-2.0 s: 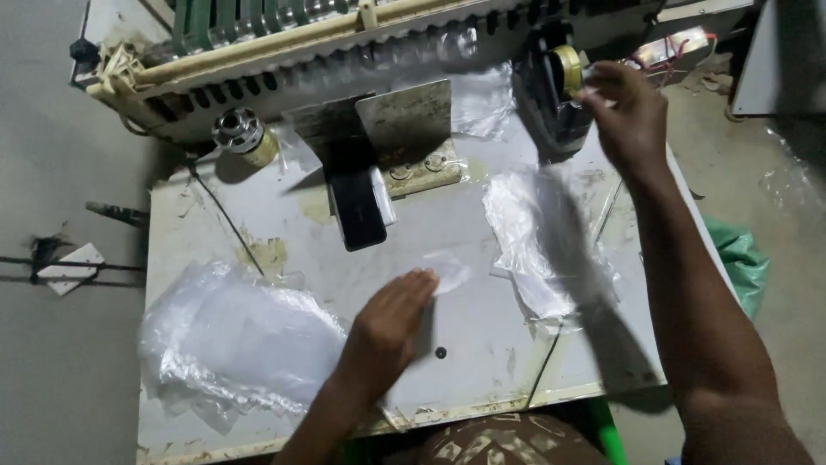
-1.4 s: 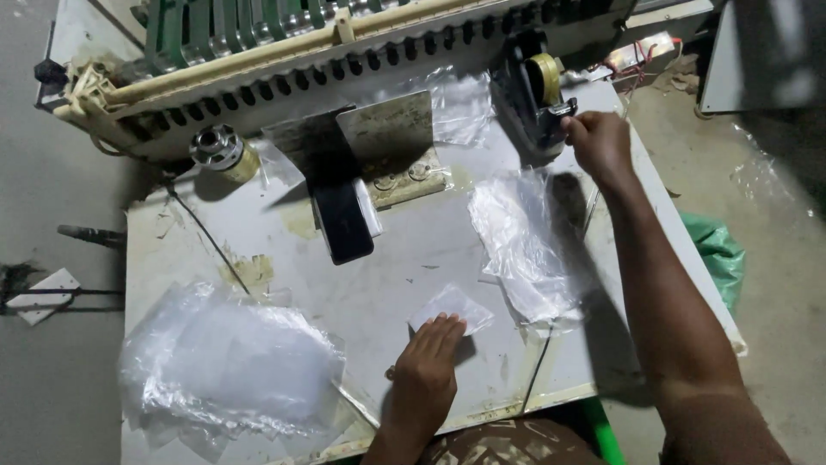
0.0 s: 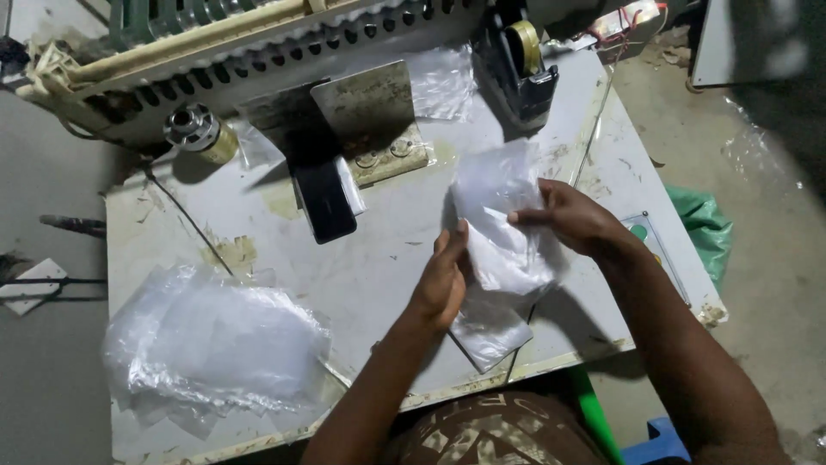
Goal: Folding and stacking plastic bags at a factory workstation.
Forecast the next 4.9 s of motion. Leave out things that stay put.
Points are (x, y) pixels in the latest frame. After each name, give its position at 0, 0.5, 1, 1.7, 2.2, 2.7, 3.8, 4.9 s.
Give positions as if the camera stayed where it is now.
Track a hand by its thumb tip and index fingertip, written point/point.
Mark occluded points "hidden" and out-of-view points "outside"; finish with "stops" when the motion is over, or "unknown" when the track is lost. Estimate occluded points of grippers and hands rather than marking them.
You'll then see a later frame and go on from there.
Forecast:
bundle of clear plastic bags: (506, 220) (462, 412) (458, 426) (431, 332) (489, 308) (413, 378) (409, 320) (422, 315)
left hand: (474, 211)/(452, 215) (428, 461)/(454, 440) (402, 442)/(424, 446) (398, 335)/(388, 312) (320, 379)/(304, 384) (428, 378)/(444, 355) (468, 357)/(470, 334) (411, 333)/(397, 297)
right hand: (505, 226)/(502, 205) (520, 423)/(465, 430) (471, 417)/(444, 416) (449, 345)/(458, 353) (512, 323)/(491, 302) (411, 388)/(403, 373) (453, 313)/(450, 317) (444, 320)/(438, 275)

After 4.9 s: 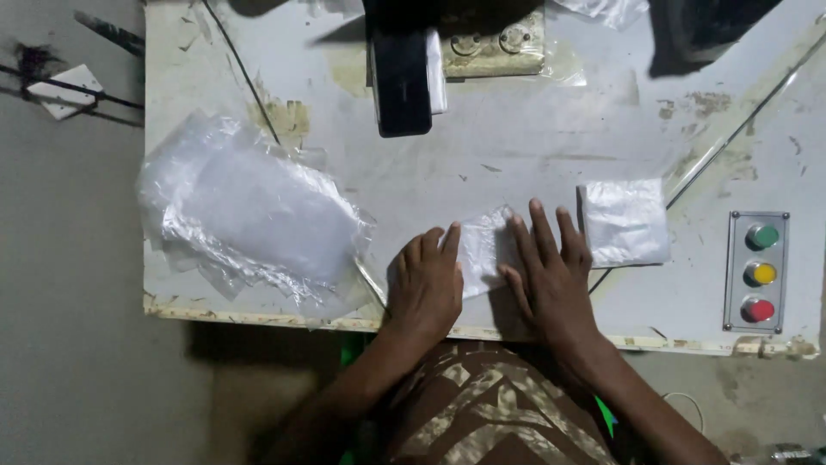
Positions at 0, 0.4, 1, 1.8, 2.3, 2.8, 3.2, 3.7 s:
bundle of clear plastic bags: (480, 254) (484, 301) (493, 319) (494, 270) (502, 220) (515, 214) (536, 208) (597, 272)
left hand: (459, 268)/(456, 226) (486, 277)/(486, 256) (486, 291)/(485, 283) (479, 263)/(492, 262) (462, 262)/(509, 240) (491, 245)/(520, 232) (546, 250)/(560, 246) (578, 275)/(591, 275)
right hand: (502, 266)/(514, 217) (509, 293)/(496, 249) (502, 288)/(493, 274) (514, 245)/(506, 240) outside (728, 49)/(718, 61) (556, 248)/(562, 238) (584, 279)/(628, 233)

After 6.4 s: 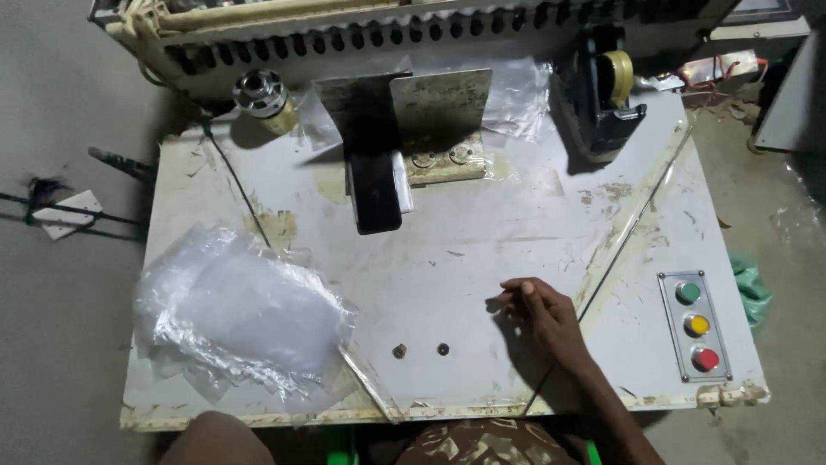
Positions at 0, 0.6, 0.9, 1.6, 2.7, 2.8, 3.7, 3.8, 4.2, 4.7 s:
bundle of clear plastic bags: (514, 103) (514, 103) (514, 103) (500, 91) (495, 64) (491, 73) (582, 210) (568, 240) (442, 374) (441, 392)
right hand: (524, 279)/(498, 283) (563, 97)/(526, 123) (542, 65)/(497, 98) (534, 105)/(509, 110) (501, 28)/(495, 60) (487, 66)/(488, 76) (621, 283)/(607, 266) (662, 340)/(633, 310) (515, 342)/(463, 291) (490, 351)/(487, 345)

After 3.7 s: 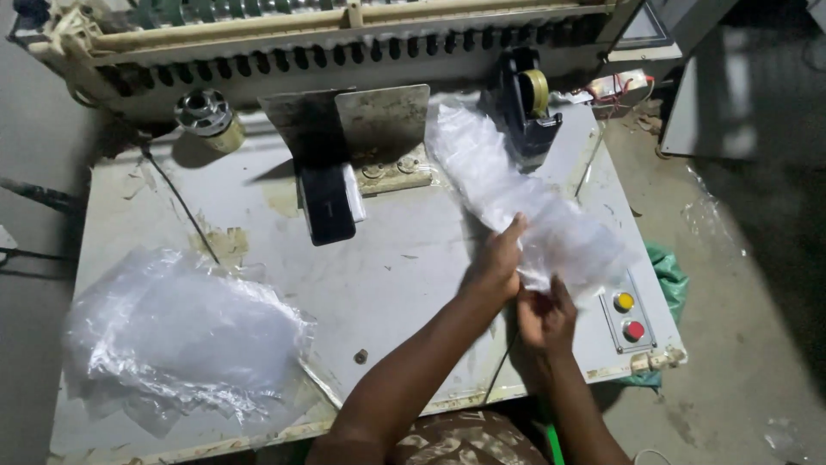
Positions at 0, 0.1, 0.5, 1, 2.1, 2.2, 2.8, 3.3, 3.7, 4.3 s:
bundle of clear plastic bags: (523, 207) (512, 234) (406, 364) (407, 388) (438, 288) (457, 333) (437, 415) (428, 388) (408, 324) (436, 306)
left hand: (524, 216)/(531, 224) (508, 243)/(515, 248) (392, 375)/(364, 387) (375, 367)/(377, 355) (413, 303)/(413, 294) (411, 359)/(415, 341) (411, 444)/(422, 459) (409, 376)/(384, 400) (379, 327)/(381, 296) (274, 364)/(274, 365)
right hand: (562, 271)/(550, 258) (599, 317)/(573, 294) (472, 329)/(422, 284) (452, 345)/(449, 340) (439, 291)/(437, 285) (464, 353)/(451, 333) (469, 433)/(440, 402) (452, 379)/(435, 368) (432, 358)/(444, 313) (452, 331)/(441, 320)

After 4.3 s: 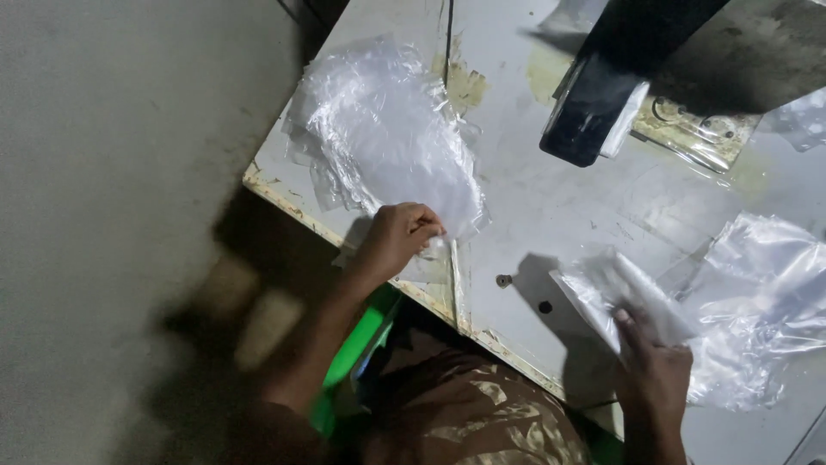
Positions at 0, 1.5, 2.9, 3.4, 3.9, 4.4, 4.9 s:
bundle of clear plastic bags: (622, 300) (571, 295) (561, 325) (552, 360) (640, 266) (591, 275) (620, 294)
left hand: (443, 228)/(441, 228) (597, 340)/(619, 319) (573, 319)/(583, 284) (576, 344)/(592, 319) (642, 267)/(689, 252) (567, 307)/(625, 306) (627, 335)/(655, 332)
right hand: (617, 334)/(614, 316) (607, 314)/(593, 319) (592, 328)/(611, 295) (597, 349)/(596, 336) (819, 264)/outside outside (755, 310)/(758, 290)

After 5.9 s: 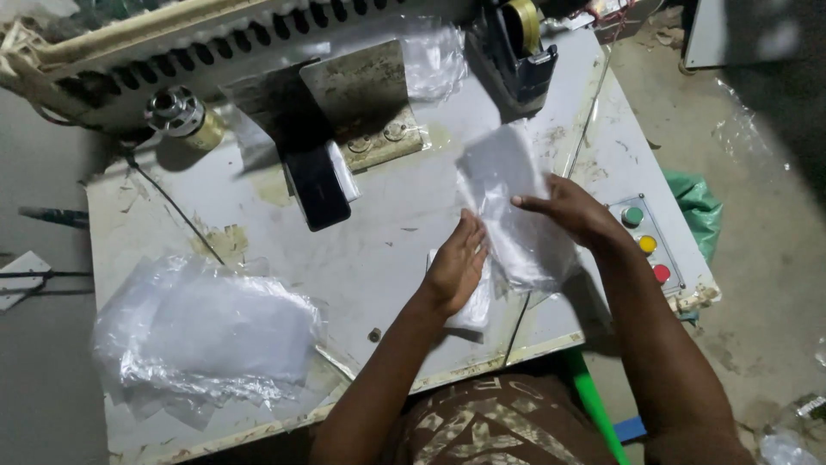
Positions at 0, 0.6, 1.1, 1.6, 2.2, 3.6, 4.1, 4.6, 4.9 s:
bundle of clear plastic bags: (514, 209) (470, 394) (452, 392) (429, 359) (399, 322) (386, 288) (386, 285) (431, 293) (417, 289)
left hand: (465, 210)/(465, 212) (444, 414)/(450, 401) (419, 411)/(445, 412) (417, 346)/(409, 343) (372, 334)/(340, 283) (389, 319)/(383, 285) (457, 319)/(462, 301) (441, 312)/(403, 268) (433, 317)/(412, 273)
right hand: (498, 210)/(518, 188) (493, 429)/(464, 420) (471, 410)/(441, 396) (437, 364)/(430, 348) (413, 333)/(405, 293) (426, 300)/(404, 267) (439, 294)/(435, 303) (466, 260)/(456, 242) (425, 342)/(417, 289)

